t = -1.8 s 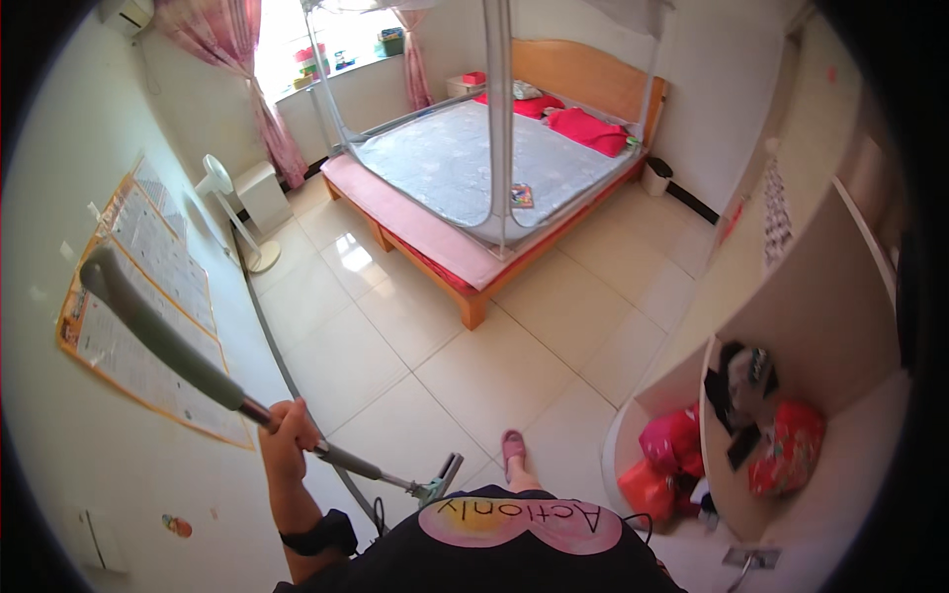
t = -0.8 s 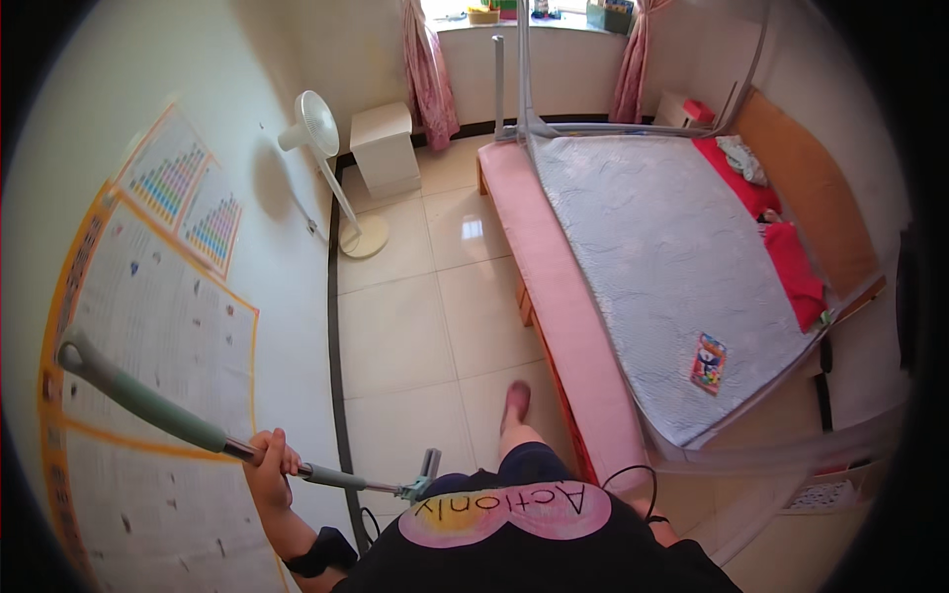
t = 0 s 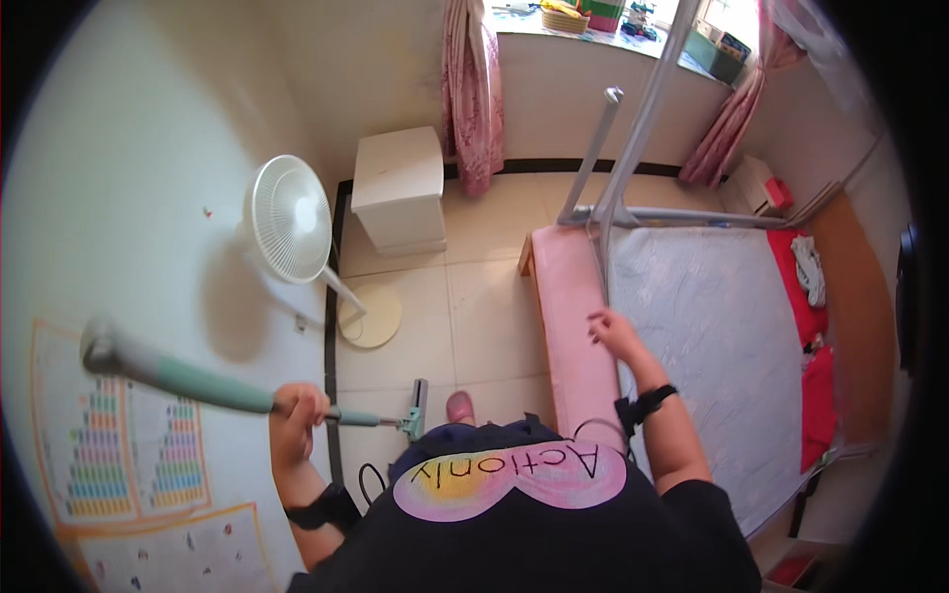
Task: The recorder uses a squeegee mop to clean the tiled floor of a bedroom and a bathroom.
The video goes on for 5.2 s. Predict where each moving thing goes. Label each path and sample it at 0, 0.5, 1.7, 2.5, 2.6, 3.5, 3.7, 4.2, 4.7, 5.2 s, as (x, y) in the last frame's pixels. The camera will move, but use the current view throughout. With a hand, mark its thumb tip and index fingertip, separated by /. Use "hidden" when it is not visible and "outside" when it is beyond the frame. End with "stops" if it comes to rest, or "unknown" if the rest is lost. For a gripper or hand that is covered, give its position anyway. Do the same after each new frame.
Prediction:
mint green squeegee mop: (323, 412) (456, 82) (565, 109) (703, 132) (702, 139) (615, 139) (664, 151) (643, 165) (607, 130) (668, 177)
left hand: (309, 392)/(307, 416) (463, 67)/(448, 85) (520, 24)/(522, 30) (676, 123)/(668, 127) (677, 133)/(671, 137) (573, 78)/(564, 83) (635, 123)/(628, 124) (607, 122)/(604, 126) (577, 67)/(574, 70) (639, 142)/(635, 148)
right hand: (593, 326)/(589, 320) (545, 207)/(544, 207) (583, 166)/(584, 171) (689, 139)/(688, 143) (688, 143)/(685, 147) (601, 140)/(597, 140) (655, 165)/(654, 166) (629, 172)/(632, 179) (608, 145)/(601, 145) (663, 198)/(661, 203)

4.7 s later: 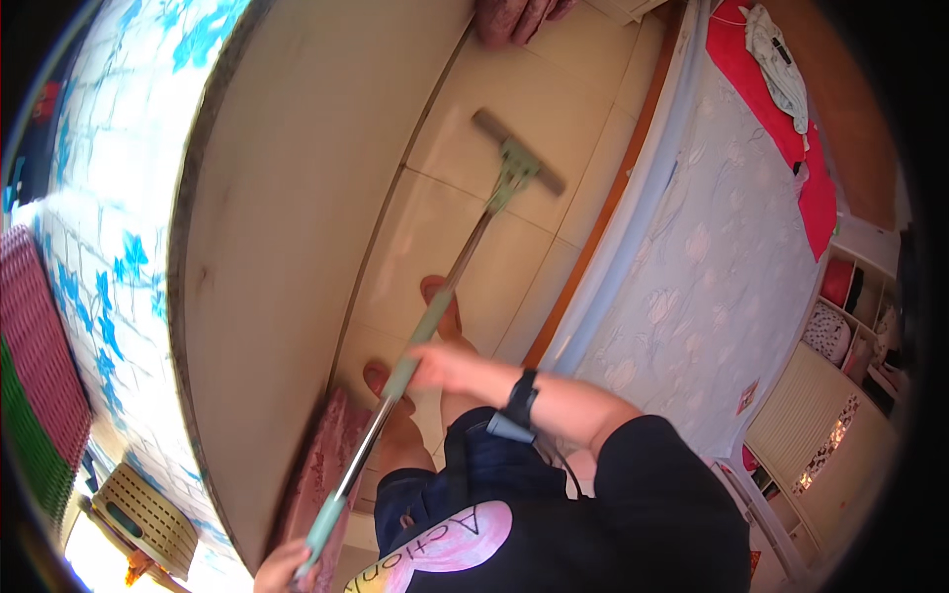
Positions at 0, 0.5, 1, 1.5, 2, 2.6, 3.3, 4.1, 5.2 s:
mint green squeegee mop: (394, 391) (556, 274) (407, 513) (402, 506) (489, 398) (431, 435) (394, 510) (355, 549) (383, 545)
left hand: (308, 549)/(316, 546) (482, 395)/(484, 401) (342, 589)/(352, 580) (341, 589)/(346, 575) (409, 520)/(416, 503) (367, 546)/(367, 523) outside outside outside
right hand: (406, 346)/(396, 356) (552, 250)/(552, 258) (432, 490)/(443, 480) (442, 401)/(436, 394) (516, 330)/(504, 333) (468, 354)/(474, 350) (412, 418)/(412, 418) (361, 508)/(362, 502) (384, 518)/(388, 516)

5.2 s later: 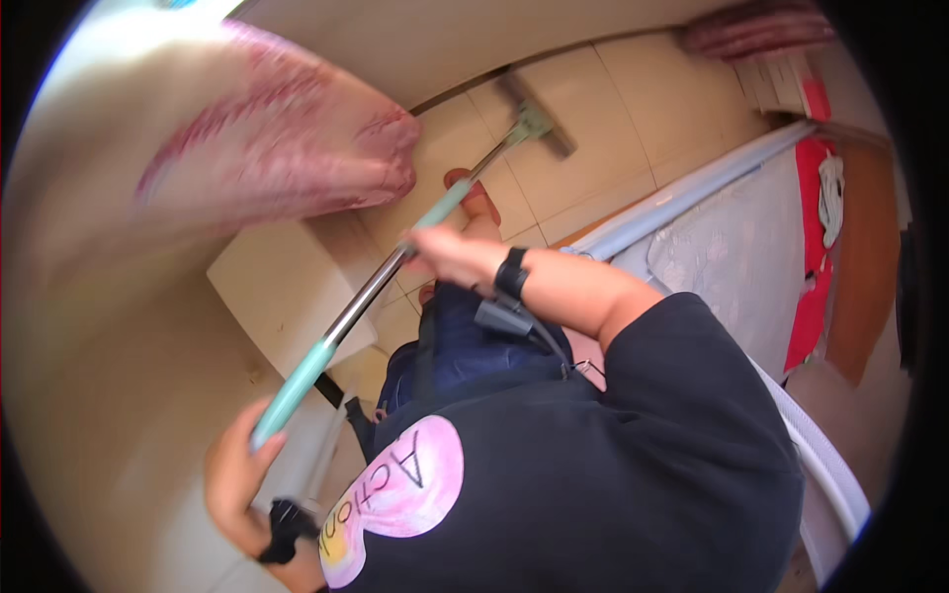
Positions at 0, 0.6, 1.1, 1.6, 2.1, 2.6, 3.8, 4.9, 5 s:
mint green squeegee mop: (409, 242) (410, 270) (429, 270) (367, 403) (403, 478) (455, 373) (337, 385) (406, 479) (412, 496)
left hand: (283, 438)/(270, 409) (311, 441)/(293, 429) (332, 450)/(315, 424) (393, 588)/(367, 564) outside (391, 558)/(382, 540) unknown
right hand: (410, 232)/(409, 239) (438, 208)/(436, 217) (473, 204)/(463, 215) (365, 324)/(373, 330) (404, 406)/(410, 409) (471, 280)/(474, 284) (339, 367)/(339, 371) (388, 397)/(390, 391) (396, 417)/(397, 412)

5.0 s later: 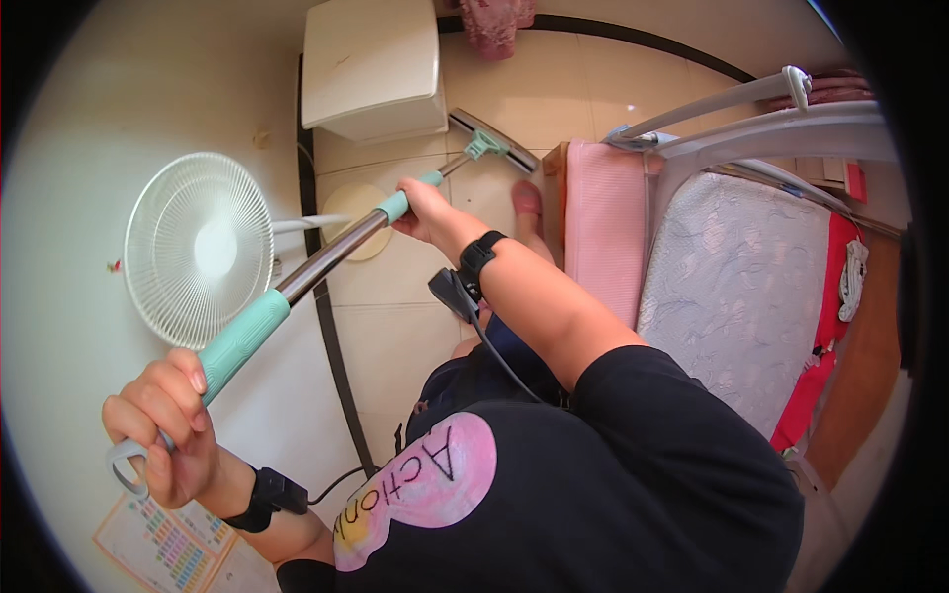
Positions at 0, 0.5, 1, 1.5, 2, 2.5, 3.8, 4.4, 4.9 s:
mint green squeegee mop: (385, 212) (327, 384) (224, 425) (262, 155) (297, 84) (269, 50) hidden (282, 110) (287, 171)
small white cabinet: (374, 67) (374, 67) (374, 67) (374, 67) (375, 69) (469, 51) (468, 28) stops
left hand: (160, 454)/(156, 444) outside/(206, 583) (168, 566)/(174, 553) unknown
right hand: (394, 198)/(396, 199) (352, 323)/(356, 337) (430, 160)/(434, 165) (475, 24)/(480, 34) (433, 44)/(444, 62) (540, 28)/(546, 45) (445, 54)/(457, 55) (320, 136)/(323, 137) (341, 198)/(346, 203)

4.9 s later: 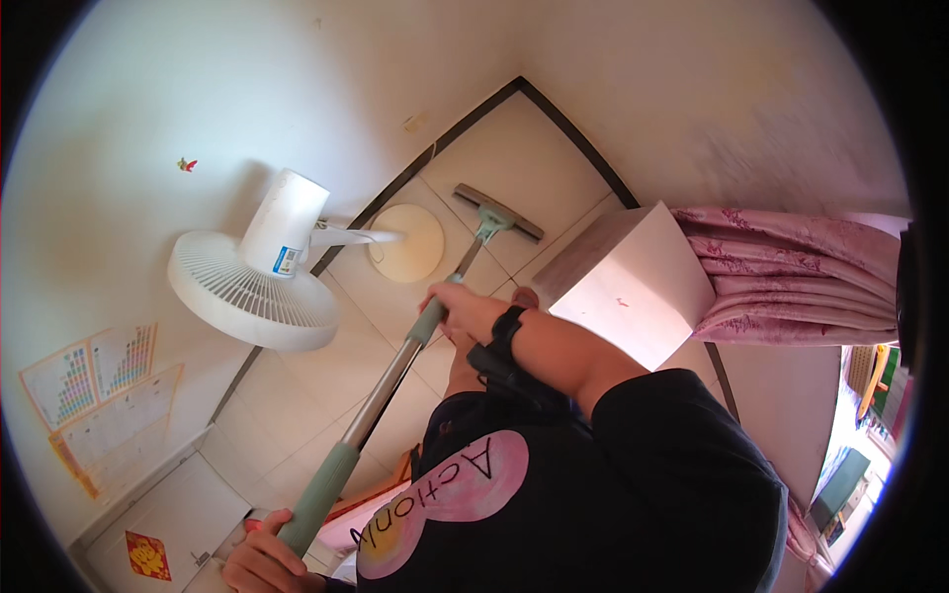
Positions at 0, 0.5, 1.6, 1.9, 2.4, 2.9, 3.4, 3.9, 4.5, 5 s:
mint green squeegee mop: (420, 334) (431, 194) (413, 353) (482, 280) (402, 357) (436, 289) (436, 271) (413, 334) (353, 418) (298, 475)
left hand: outside/(282, 592) (260, 334)/(257, 307) outside/(293, 549) (349, 491)/(347, 429) (263, 564)/(258, 517) (305, 533)/(300, 491) (380, 544)/(344, 473) (372, 575)/(360, 550) (249, 560)/(255, 553) (201, 590)/(193, 569)
right hand: (424, 295)/(422, 298) (471, 166)/(466, 167) (420, 314)/(420, 313) (495, 244)/(497, 249) (423, 316)/(425, 315) (456, 257)/(455, 254) (451, 244)/(449, 246) (414, 290)/(415, 288) (380, 347)/(384, 343) (325, 408)/(324, 428)

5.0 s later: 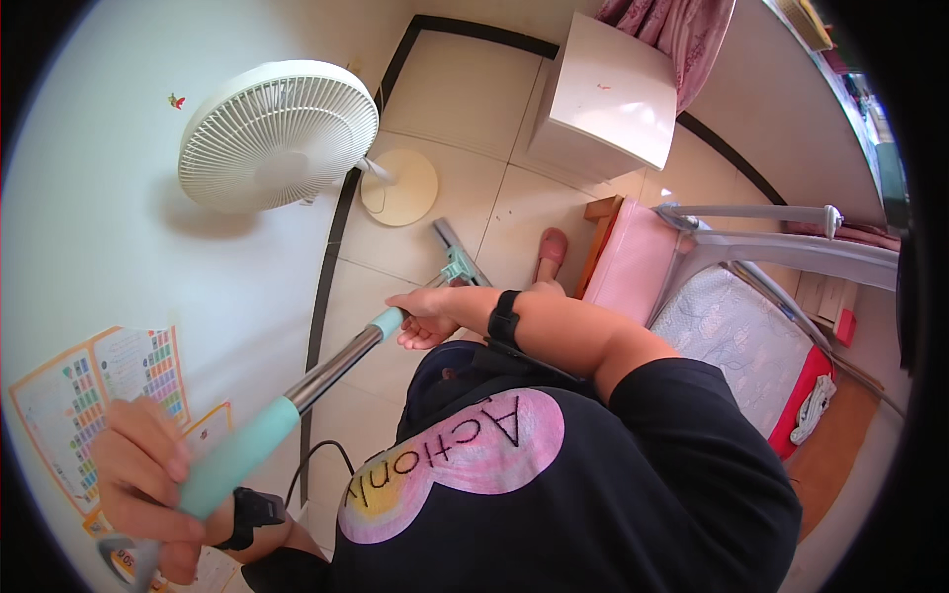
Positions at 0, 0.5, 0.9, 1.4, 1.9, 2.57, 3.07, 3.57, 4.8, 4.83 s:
mint green squeegee mop: (380, 328) (407, 221) (503, 81) (518, 35) (475, 62) (488, 70) (468, 117) (435, 130) (425, 175) (428, 181)
small white cabinet: (608, 98) (608, 98) (608, 98) (608, 98) (604, 106) (547, 76) (512, 70) (522, 68) (516, 94) (516, 96)
left hand: (205, 568)/(192, 522) (125, 460)/(145, 449) unknown
right hand: (391, 300)/(401, 330) (619, 171)/(618, 178) (665, 148)/(660, 157) (691, 150)/(681, 152) (668, 135)/(658, 155) (563, 104)/(548, 131) (490, 92)/(461, 112) (563, 99)/(549, 109) (564, 121)/(553, 138) (564, 122)/(553, 140)

